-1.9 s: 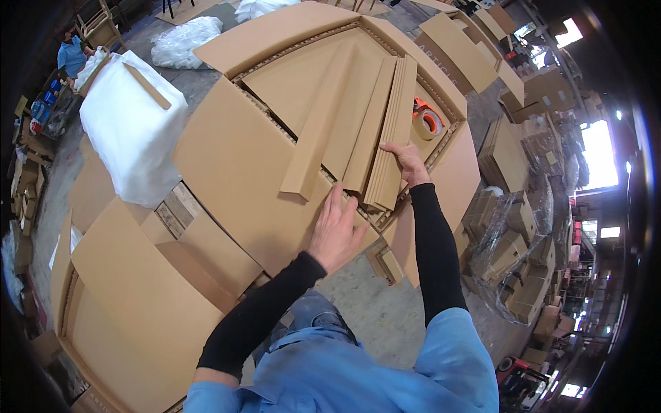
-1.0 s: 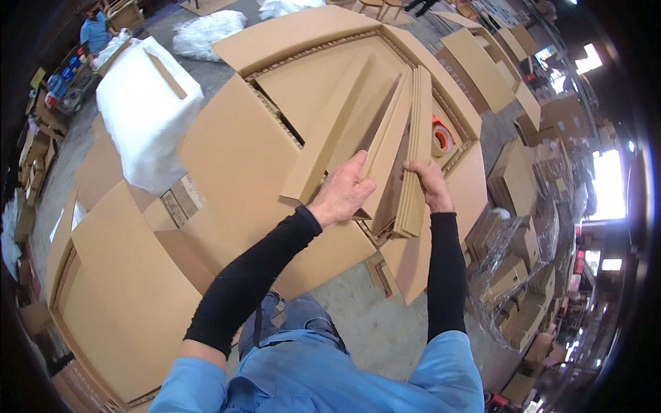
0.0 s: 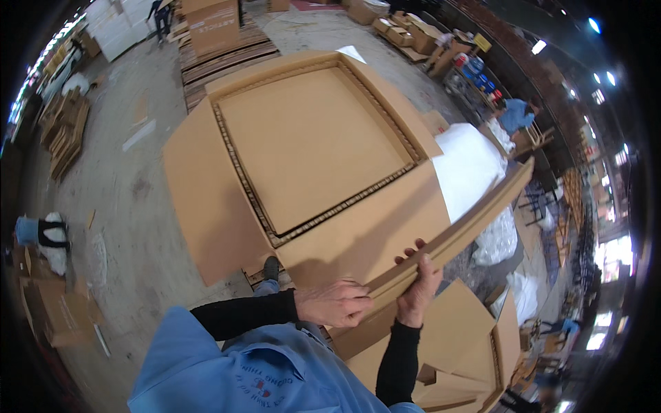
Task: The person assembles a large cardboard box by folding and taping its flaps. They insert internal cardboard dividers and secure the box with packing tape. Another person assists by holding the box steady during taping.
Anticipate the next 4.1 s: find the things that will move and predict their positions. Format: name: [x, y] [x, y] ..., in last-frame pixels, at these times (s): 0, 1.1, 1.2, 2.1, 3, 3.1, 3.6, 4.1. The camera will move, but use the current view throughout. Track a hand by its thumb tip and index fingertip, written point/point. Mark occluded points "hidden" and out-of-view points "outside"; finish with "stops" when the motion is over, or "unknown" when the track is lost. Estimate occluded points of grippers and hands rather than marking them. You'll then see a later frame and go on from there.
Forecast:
brown cardboard edge protector: [454, 240] [312, 144] [312, 144] [312, 144] [312, 144] [312, 144] [312, 144] [307, 136]
brown cardboard edge protector: hidden [340, 201] [341, 203] [350, 197] [350, 204] [352, 202] [323, 164] [317, 168]
left hand: [361, 315]/[364, 306] [256, 158]/[257, 144] [265, 167]/[266, 149] [287, 240]/[298, 227] [291, 246]/[299, 221] [290, 243]/[299, 220] [262, 201]/[273, 182] [249, 179]/[245, 152]
right hand: [422, 256]/[429, 245] [317, 196]/[337, 200] [318, 196]/[339, 199] [325, 203]/[360, 195] [341, 194]/[363, 174] [340, 190]/[362, 172] [315, 165]/[347, 168] [304, 160]/[332, 164]

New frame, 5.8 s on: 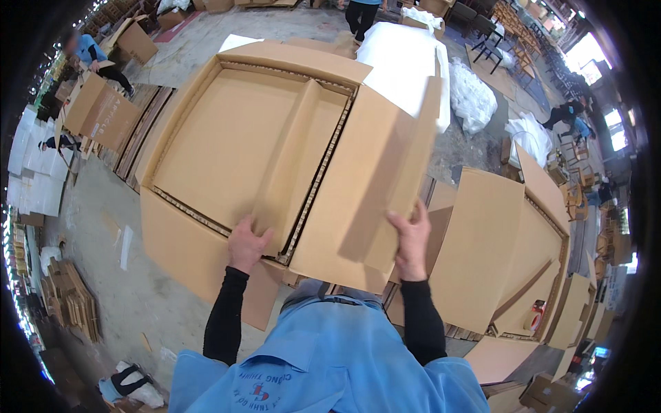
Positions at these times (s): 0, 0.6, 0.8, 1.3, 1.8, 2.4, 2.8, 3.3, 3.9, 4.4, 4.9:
brown cardboard edge protector: [409, 181] [312, 153] [278, 117] [239, 62] [239, 98] [174, 99] [209, 159] [202, 184] [226, 186] [231, 144] [238, 125]
large open cardboard box: [253, 155] [253, 155] [253, 155] [253, 155] [253, 155] [267, 150] [265, 135] [251, 134] [252, 134] [257, 158] [257, 158]
left hand: [274, 233]/[254, 221] [281, 249]/[269, 218] [294, 245]/[272, 212] [276, 188]/[260, 163] [267, 182]/[264, 161] [261, 162]/[240, 152] [223, 121]/[221, 117] [216, 135]/[211, 128] [265, 171]/[242, 165] [260, 159]/[242, 168] [269, 140]/[254, 151]
right hand: [396, 216]/[417, 199] [307, 199]/[334, 176] [292, 185]/[313, 161] [261, 176]/[259, 160] [255, 185]/[256, 164] [344, 212]/[343, 209] [330, 209]/[328, 207] [321, 199]/[319, 200] [327, 202]/[327, 196] [344, 215]/[338, 224] [258, 130]/[256, 135]

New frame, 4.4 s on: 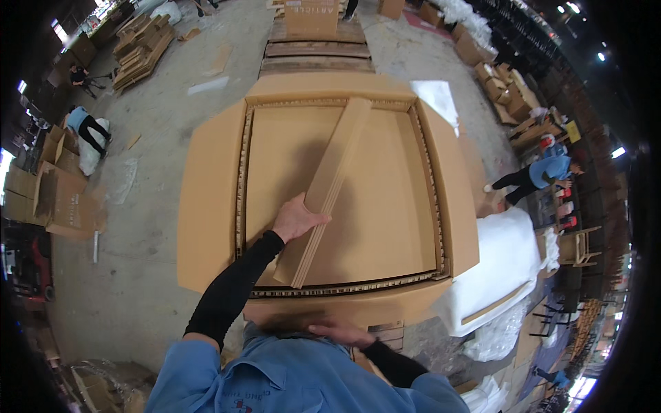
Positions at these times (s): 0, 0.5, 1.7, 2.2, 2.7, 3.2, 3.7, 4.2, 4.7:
brown cardboard edge protector: hidden hidden [294, 211] [312, 207] [313, 194] [291, 287] [305, 288] [288, 284] [388, 275]
brown cardboard edge protector: [324, 191] [342, 192] [376, 180] [357, 179] stops
left hand: [327, 222]/[312, 201] [350, 222]/[334, 206] [340, 228]/[320, 221] [357, 213]/[334, 209] [391, 242]/[376, 210] [219, 272]/[211, 256] [233, 276]/[228, 271] [237, 277]/[230, 264] [302, 292]/[298, 271]
right hand: [312, 326]/[303, 319] [356, 201]/[351, 198] [395, 179]/[387, 175] [347, 185]/[354, 162] [360, 199]/[362, 166] [393, 288]/[373, 256] [393, 290]/[376, 262] [369, 294]/[351, 266] [338, 288]/[339, 270]

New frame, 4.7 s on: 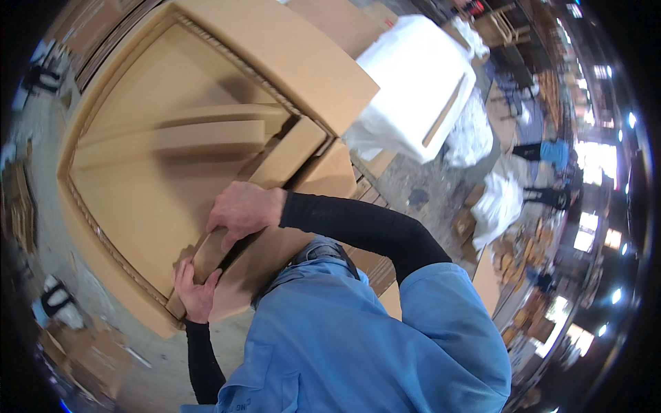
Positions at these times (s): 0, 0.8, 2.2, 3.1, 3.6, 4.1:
brown cardboard edge protector: [248, 206] [245, 222] [222, 256] stops
brown cardboard edge protector: [181, 139] [181, 139] [162, 131] [168, 156] [103, 166] [102, 26]
left hand: [218, 271]/[197, 259] [215, 263]/[192, 252] [153, 272]/[139, 267] [190, 166]/[192, 166] [171, 174]/[151, 178] [141, 176]/[108, 164]
right hand: [229, 249]/[220, 229] [235, 221]/[206, 193] [207, 139]/[178, 96] [169, 147]/[180, 143] [143, 178]/[144, 172] [101, 187]/[88, 164]

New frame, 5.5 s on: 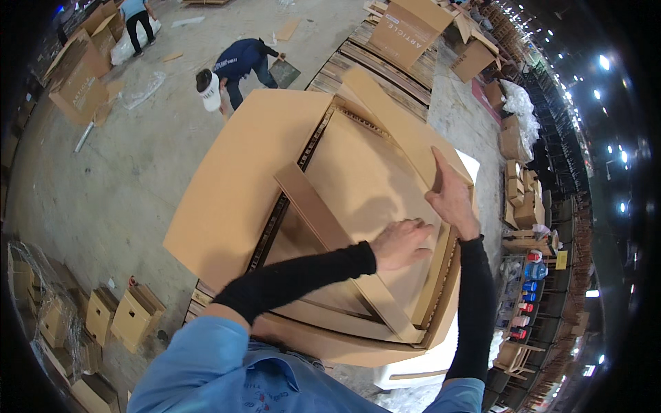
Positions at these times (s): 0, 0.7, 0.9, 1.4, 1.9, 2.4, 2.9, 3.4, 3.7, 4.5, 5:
brown cardboard edge protector: [408, 139] [410, 147] [401, 132] [398, 135] [381, 132] [402, 153] [395, 153] [405, 154] [408, 155] [400, 149] [400, 149]
brown cardboard edge protector: hidden hidden hidden hidden hidden hidden hidden hidden hidden [352, 272] [447, 219]
left hand: [421, 245]/[423, 225] [322, 136]/[330, 126] [333, 109]/[335, 100] [340, 101]/[340, 87] [334, 96]/[333, 100] [302, 85]/[297, 82] [320, 82]/[324, 63] [405, 129]/[405, 113] [410, 143]/[409, 128] [384, 196]/[395, 167] [298, 264]/[294, 239]
right hand: [426, 191]/[433, 149] [448, 170]/[434, 147] [453, 169]/[438, 143] [446, 165]/[430, 140] [430, 164]/[417, 140] [396, 151]/[395, 137] [387, 149]/[386, 141] [423, 151]/[437, 142] [446, 150]/[467, 150] [328, 270]/[334, 232] [433, 245]/[457, 221]

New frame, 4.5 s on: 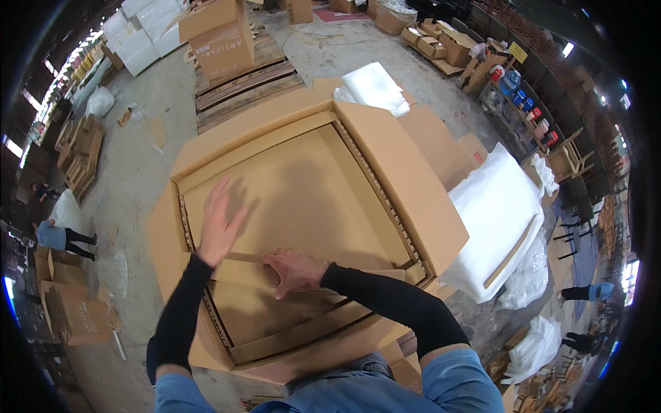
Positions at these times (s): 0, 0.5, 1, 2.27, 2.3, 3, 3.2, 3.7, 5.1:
brown cardboard edge protector: [305, 275] [314, 164] [413, 186] [380, 173] [377, 172] [359, 174] [362, 173] [355, 188] [385, 210]
left hand: [244, 210]/[231, 183] [239, 314]/[223, 299] [382, 295]/[377, 289] [361, 169]/[367, 171] [352, 159]/[359, 163] [345, 133]/[332, 134] [346, 123]/[321, 116] [347, 110]/[329, 98] [437, 265]/[432, 241]
right hand: [280, 293]/[260, 261] [325, 197]/[329, 153] [384, 182]/[389, 148] [373, 179]/[378, 148] [372, 180]/[378, 149] [358, 175]/[359, 154] [360, 174]/[363, 157] [359, 180]/[361, 164] [368, 312]/[376, 299]

